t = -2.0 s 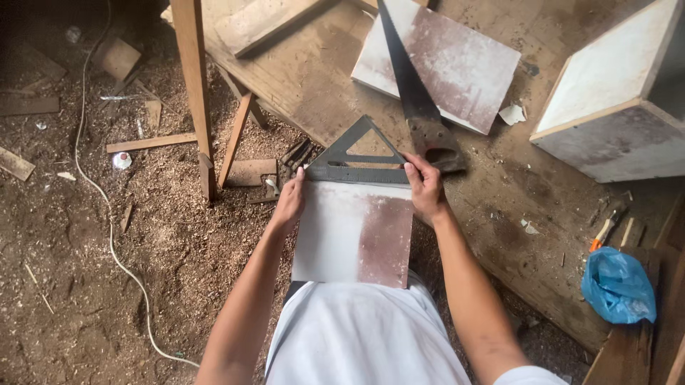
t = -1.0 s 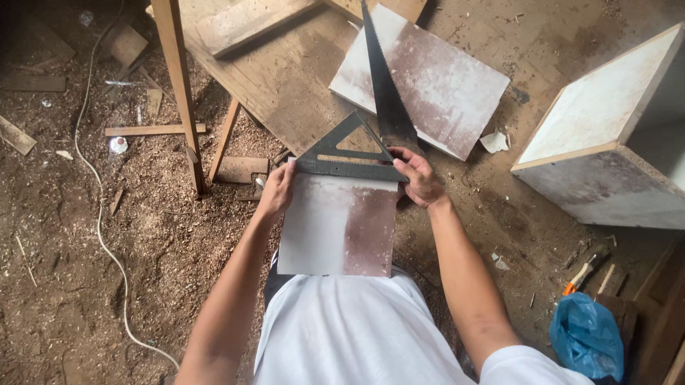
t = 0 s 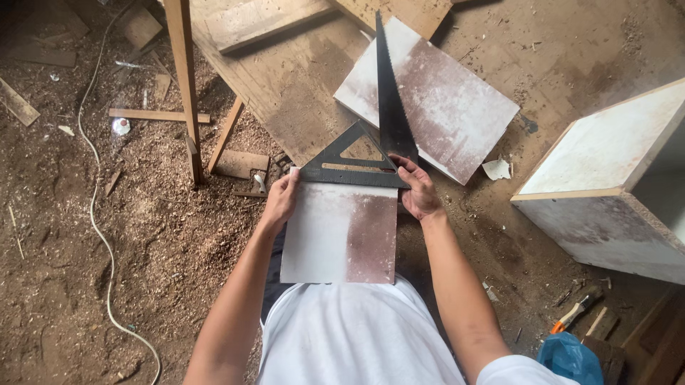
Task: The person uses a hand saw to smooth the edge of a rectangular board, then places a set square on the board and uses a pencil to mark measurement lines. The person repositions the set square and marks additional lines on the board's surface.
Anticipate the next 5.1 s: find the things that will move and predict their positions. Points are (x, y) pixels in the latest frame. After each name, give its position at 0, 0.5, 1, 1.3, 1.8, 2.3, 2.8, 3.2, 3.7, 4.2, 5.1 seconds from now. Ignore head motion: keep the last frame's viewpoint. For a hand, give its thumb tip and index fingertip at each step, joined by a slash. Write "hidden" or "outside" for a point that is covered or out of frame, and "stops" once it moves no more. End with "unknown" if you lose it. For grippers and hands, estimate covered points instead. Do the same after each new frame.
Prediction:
left hand: (295, 170)/(308, 181) (292, 172)/(299, 193) (289, 178)/(302, 192) (277, 180)/(282, 181) (292, 177)/(303, 191) (291, 176)/(301, 192) (290, 177)/(305, 186) (289, 177)/(300, 193) (287, 180)/(298, 194) (266, 181)/(285, 180) (289, 181)/(298, 180)
right hand: (399, 169)/(392, 158) (383, 172)/(380, 167) (385, 172)/(381, 162) (386, 172)/(381, 161) (388, 170)/(383, 159) (390, 168)/(383, 158) (392, 168)/(383, 162) (391, 170)/(383, 166) (406, 160)/(382, 162) (385, 175)/(380, 165) (386, 178)/(382, 163)

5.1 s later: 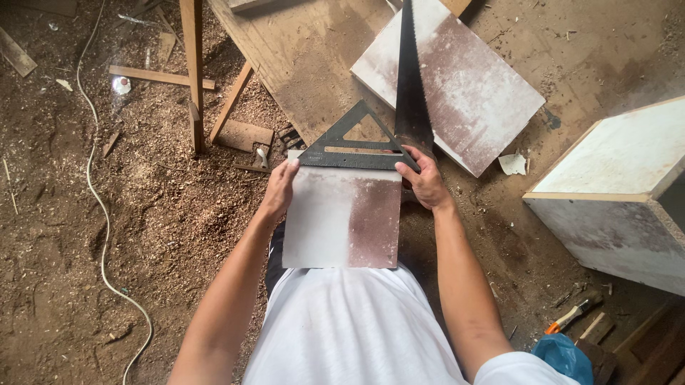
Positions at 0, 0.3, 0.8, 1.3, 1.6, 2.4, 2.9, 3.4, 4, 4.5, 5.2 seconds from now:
small white and reddish-brown board: (342, 212) (342, 212) (343, 210) (340, 210) (341, 210) (341, 212) (342, 209) (340, 206) (334, 206) (330, 207) (324, 222)
gray triangular set square: (359, 145) (358, 143) (356, 142) (353, 141) (350, 141) (345, 142) (348, 139) (351, 135) (347, 129) (341, 126) (323, 110)
left hand: (294, 161)/(303, 161) (299, 161)/(306, 168) (296, 160)/(303, 172) (294, 160)/(300, 172) (293, 160)/(299, 175) (351, 156)/(343, 137) (311, 134)/(274, 121) (301, 157)/(307, 171) (297, 149)/(298, 163) (295, 148)/(304, 161) (285, 162)/(299, 174)
right hand: (397, 165)/(393, 149) (397, 164)/(393, 149) (410, 167)/(399, 151) (398, 162)/(392, 149) (392, 160)/(391, 143) (382, 157)/(384, 141) (385, 157)/(391, 142) (391, 154)/(394, 138) (377, 138)/(382, 144) (371, 129)/(379, 138) (369, 127)/(358, 121)

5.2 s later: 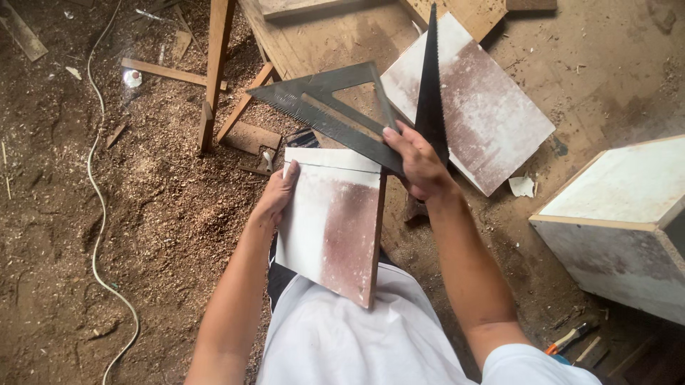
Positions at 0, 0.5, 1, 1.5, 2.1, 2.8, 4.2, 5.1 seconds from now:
small white and reddish-brown board: (331, 222) (337, 234) (332, 240) (331, 238) (327, 239) (324, 240) (322, 237) (316, 226)
gray triangular set square: (342, 112) (338, 124) (319, 137) (319, 138) (309, 144) (301, 146) (294, 148) (286, 138)
left hand: (298, 160)/(308, 174) (312, 168)/(324, 174) (326, 183)/(310, 131) (334, 165)/(354, 129) (342, 165)/(350, 134) (337, 162)/(344, 134) (319, 160)/(336, 174) (307, 148)/(323, 157)
right hand: (387, 131)/(374, 126) (392, 146)/(381, 145) (372, 151)/(357, 146) (367, 151)/(347, 137) (359, 154)/(342, 144) (350, 154)/(336, 145) (396, 137)/(397, 137) (379, 135)/(403, 108)

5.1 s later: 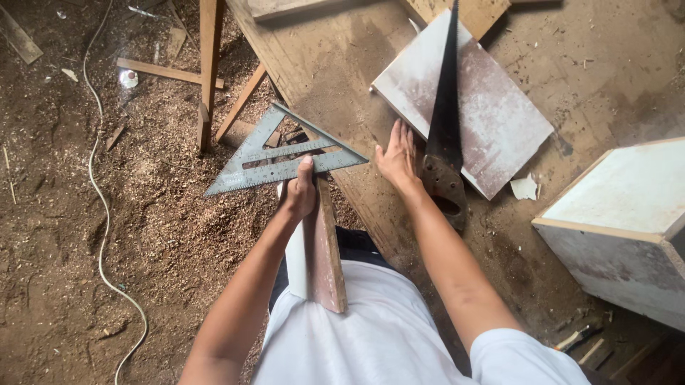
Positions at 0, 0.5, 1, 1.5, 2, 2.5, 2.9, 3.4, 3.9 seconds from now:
small white and reddish-brown board: (316, 242) (315, 243) (312, 246) (310, 253) (307, 254) (311, 251) stops
gray triangular set square: (284, 153) (279, 159) (273, 157) (271, 168) (263, 170) (268, 165) (273, 163) (276, 163) (282, 158)
black pen with white end: hidden (382, 88) (377, 98) (372, 110) (366, 122) (354, 175) (360, 190) (343, 209) (343, 207)
left hand: (305, 162)/(322, 171) (303, 166)/(319, 178) (295, 162)/(318, 176) (292, 171)/(316, 178) (286, 176)/(311, 180) (290, 167)/(318, 169) (294, 169)/(326, 179) (299, 169)/(322, 165) (305, 166)/(333, 176)
right hand: (379, 147)/(403, 119) (382, 104)/(375, 88) (375, 100)/(368, 94) (393, 105)/(393, 102) (370, 109)/(371, 110) (361, 170)/(365, 171) (365, 190)/(350, 184) (338, 197)/(331, 195) (339, 191)/(331, 186)

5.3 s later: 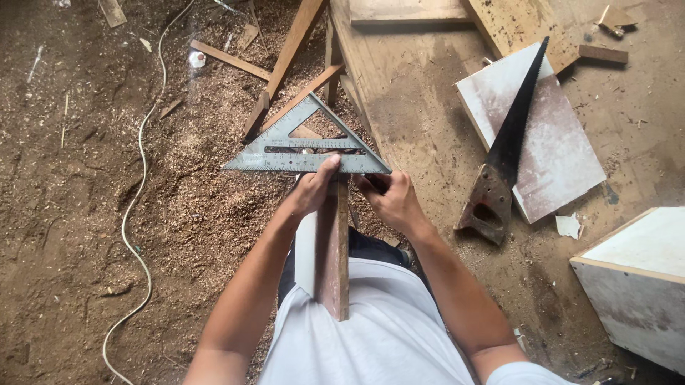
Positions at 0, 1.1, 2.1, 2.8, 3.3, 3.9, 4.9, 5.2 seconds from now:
small white and reddish-brown board: (323, 237) (350, 239) (350, 237) stops
gray triangular set square: (309, 143) (331, 138) (329, 144) (329, 146) (330, 146) (331, 144) (333, 142) (336, 140)
black pen with white end: hidden (411, 166) (409, 156) (428, 164) (437, 199) (425, 197) stops
left hand: (332, 155)/(351, 161) (351, 163)/(370, 158) (363, 162)/(370, 160) (361, 160)/(364, 167) (361, 161)/(367, 164) (361, 161)/(362, 152) (349, 164)/(345, 150) (358, 168)/(359, 154)
right hand: (357, 181)/(369, 199) (395, 162)/(385, 158) (396, 160)/(385, 156) (426, 157)/(425, 137) (415, 178)/(396, 168) (402, 165)/(393, 154) (414, 166)/(403, 154) (415, 166)/(403, 155)

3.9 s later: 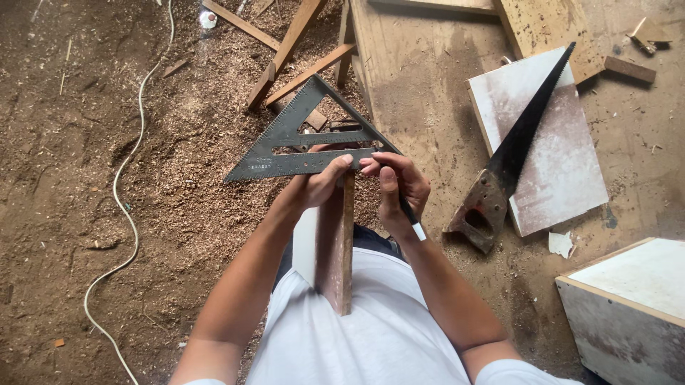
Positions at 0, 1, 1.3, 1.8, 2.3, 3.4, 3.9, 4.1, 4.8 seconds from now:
gray triangular set square: (316, 136) (320, 134) (322, 133) (324, 136) (327, 140) (326, 165) stops
black pen with white end: (405, 204) (407, 202) (408, 202) (412, 209) (424, 186) (407, 174) stops
left hand: (346, 157)/(350, 148) (336, 158)/(334, 143) (343, 164)/(347, 149) (354, 182)/(352, 156) (344, 164)/(347, 155) (361, 209)/(351, 147) (361, 193)/(349, 149) (362, 193)/(350, 148) (360, 191)/(349, 156)
right hand: (385, 168)/(377, 155) (397, 171)/(389, 156) (398, 171)/(389, 157) (405, 185)/(391, 172) (403, 155)/(396, 148) (382, 164)/(385, 156) stops

